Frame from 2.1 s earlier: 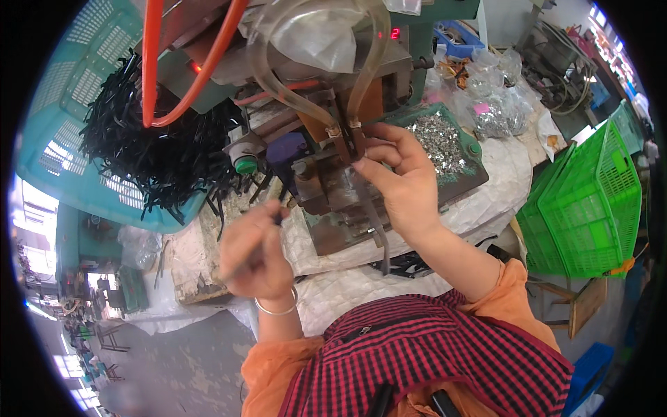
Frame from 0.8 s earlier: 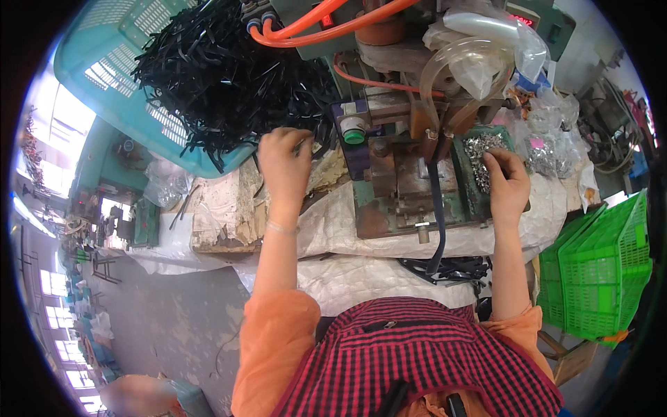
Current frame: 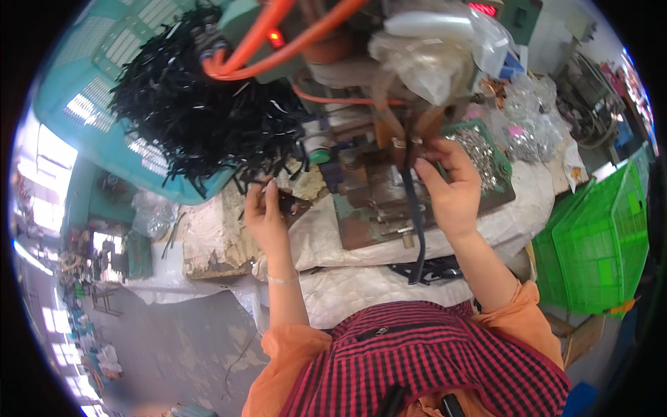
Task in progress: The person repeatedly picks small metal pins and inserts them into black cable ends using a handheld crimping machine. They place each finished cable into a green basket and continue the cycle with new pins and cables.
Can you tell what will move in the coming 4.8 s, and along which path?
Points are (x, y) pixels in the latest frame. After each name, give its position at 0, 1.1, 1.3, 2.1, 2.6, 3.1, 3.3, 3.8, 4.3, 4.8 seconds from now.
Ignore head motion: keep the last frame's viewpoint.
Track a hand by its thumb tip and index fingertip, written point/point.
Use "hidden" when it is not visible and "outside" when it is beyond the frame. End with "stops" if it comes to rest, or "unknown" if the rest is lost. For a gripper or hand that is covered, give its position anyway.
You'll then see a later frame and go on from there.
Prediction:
black plastic temple arm: (285, 197) (416, 224) (416, 223) (416, 223) (416, 223) hidden hidden hidden hidden hidden
black plastic temple arm: hidden hidden hidden (238, 188) (258, 202) (415, 225) stops
left hand: (271, 184)/(272, 182) (421, 237)/(422, 230) (351, 211)/(330, 194) (248, 198)/(241, 200) (272, 191)/(278, 187) (416, 236)/(420, 221) (424, 231)/(424, 223) (382, 230)/(367, 218) (232, 168)/(229, 170) (232, 193)/(227, 197)
right hand: (415, 164)/(423, 142) (473, 161)/(476, 155) (480, 156)/(481, 153) (485, 183)/(484, 173) (413, 163)/(422, 136) (468, 174)/(474, 159) (475, 161)/(479, 155) (484, 161)/(485, 152) (476, 158)/(474, 149) (441, 170)/(442, 152)

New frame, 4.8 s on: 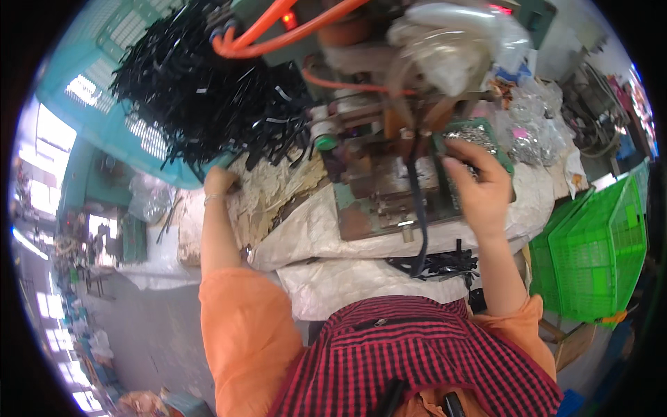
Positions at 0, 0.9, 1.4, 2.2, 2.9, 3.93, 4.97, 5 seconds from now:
black plastic temple arm: hidden (259, 204) (418, 213) (423, 212) (423, 212) hidden hidden hidden
black plastic temple arm: hidden hidden hidden hidden (292, 167) (417, 215) stops
black plastic temple arm: hidden hidden hidden hidden hidden (281, 198) (267, 213) (263, 215)
left hand: (232, 174)/(227, 178) (265, 197)/(266, 191) (402, 204)/(426, 195) (319, 96)/(312, 91) (302, 182)/(286, 180) (424, 233)/(431, 219) (258, 219)/(259, 211) (254, 222)/(254, 214)
right hand: (449, 164)/(451, 146) (489, 198)/(499, 183) (483, 153)/(490, 151) (484, 154)/(485, 149) (430, 153)/(438, 133) (486, 151)/(489, 146) (496, 171)/(498, 163) (504, 177)/(505, 169)

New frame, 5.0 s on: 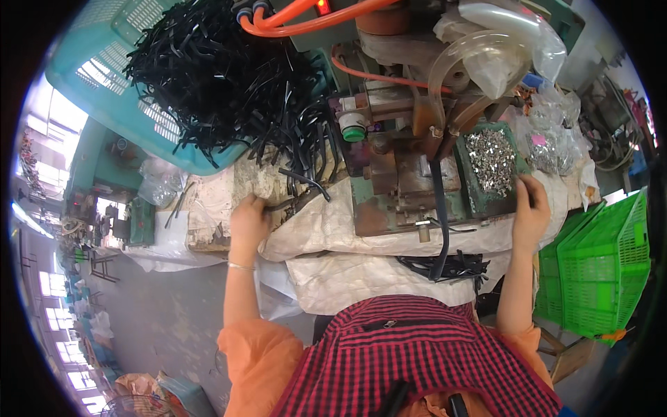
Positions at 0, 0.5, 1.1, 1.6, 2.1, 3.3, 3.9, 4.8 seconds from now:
black plastic temple arm: (277, 206) (301, 186) (318, 214) (439, 217) (436, 217) (436, 217) hidden hidden
black plastic temple arm: hidden hidden hidden hidden hidden (278, 176) (439, 215) (439, 215)
left hand: (267, 212)/(268, 205) (298, 182)/(301, 170) (377, 183)/(370, 174) (450, 222)/(449, 216) (360, 390)/(393, 410) (293, 172)/(291, 164) (444, 222)/(448, 217) (302, 153)/(288, 154)
right hand: (520, 184)/(522, 177) (452, 157)/(458, 141) (457, 185)/(464, 143) (492, 167)/(499, 162) (502, 158)/(502, 153) (440, 156)/(452, 128) (489, 168)/(493, 160) (510, 164)/(509, 161)

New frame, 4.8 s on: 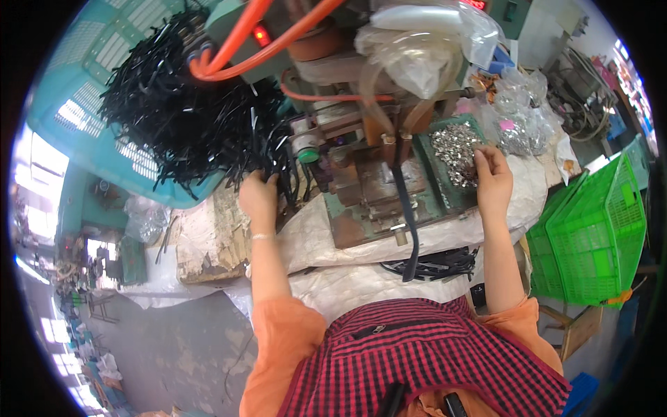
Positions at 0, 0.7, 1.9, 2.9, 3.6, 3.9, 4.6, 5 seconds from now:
black plastic temple arm: hidden (248, 185) (396, 217) (406, 221) (406, 221) hidden hidden hidden
black plastic temple arm: hidden hidden hidden (246, 190) (302, 212) (404, 220) stops
left hand: (273, 176)/(260, 179) (243, 180)/(245, 177) (405, 229)/(417, 221) (260, 198)/(257, 192) (309, 206)/(311, 199) (415, 225)/(417, 220) (272, 227)/(270, 220) (234, 193)/(236, 187)
right hand: (477, 153)/(476, 150) (404, 162)/(405, 130) (439, 152)/(441, 144) (485, 185)/(485, 175) (398, 162)/(406, 130) (442, 161)/(441, 143) (454, 151)/(456, 147) (462, 154)/(464, 146)

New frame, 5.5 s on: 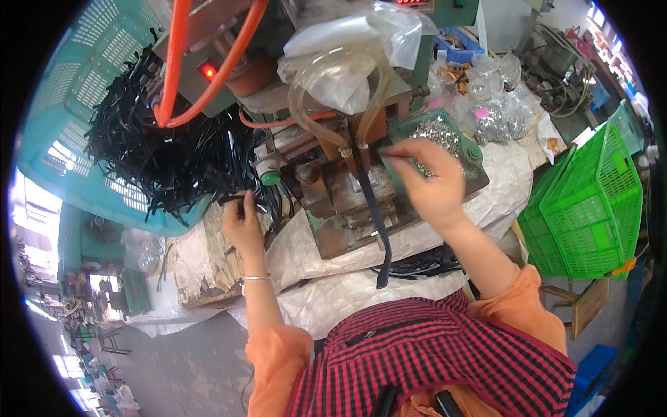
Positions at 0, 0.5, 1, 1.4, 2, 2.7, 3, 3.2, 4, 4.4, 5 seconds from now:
black plastic temple arm: (240, 199) (306, 252) (379, 224) (382, 224) (382, 224) (382, 224) hidden hidden hidden hidden hidden
black plastic temple arm: hidden hidden hidden hidden hidden (240, 205) (274, 253) (379, 225) stops
black plastic temple arm: hidden hidden hidden hidden hidden hidden hidden hidden hidden (233, 236) (243, 209)
left hand: (247, 196)/(247, 196) (318, 237)/(311, 232) (390, 225)/(390, 222) (333, 239)/(329, 231) (240, 211)/(234, 206) (227, 201)/(248, 196) (281, 225)/(284, 223) (379, 231)/(387, 227) (238, 264)/(236, 260) (251, 207)/(244, 200) (250, 202)/(251, 201)
right hand: (399, 162)/(396, 150) (368, 172)/(371, 138) (437, 161)/(438, 152) (439, 147)/(439, 141) (472, 173)/(471, 166) (369, 166)/(379, 135) (398, 185)/(397, 148) (441, 163)/(448, 152) (445, 150)/(446, 147) (450, 159)/(449, 151) (375, 164)/(373, 135)

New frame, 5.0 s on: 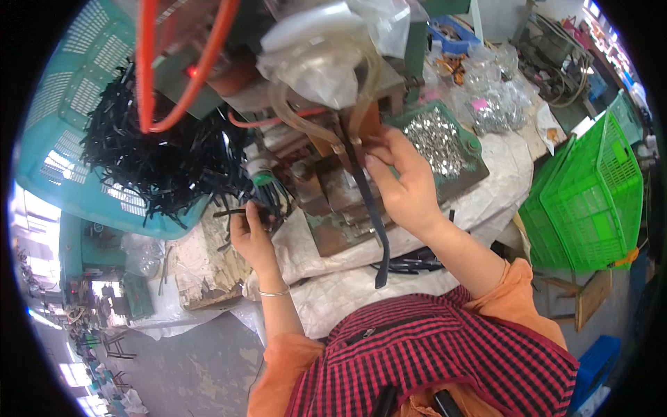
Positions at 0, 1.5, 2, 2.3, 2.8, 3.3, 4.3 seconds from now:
black plastic temple arm: (240, 212) (379, 225) (379, 225) (379, 225) (379, 225) hidden hidden
black plastic temple arm: hidden (230, 227) (234, 228) (228, 215) (244, 232) (387, 217) (408, 214)
left hand: (246, 204)/(247, 202) (226, 235)/(220, 230) (238, 228)/(233, 226) (234, 212)/(228, 212) (235, 223)/(225, 215) (389, 210)/(388, 208) (233, 222)/(228, 216)
right hand: (371, 161)/(368, 131) (441, 145)/(438, 138) (474, 160)/(472, 151) (385, 154)/(384, 139) (364, 172)/(365, 140) (438, 143)/(443, 138) (452, 144)/(449, 138)

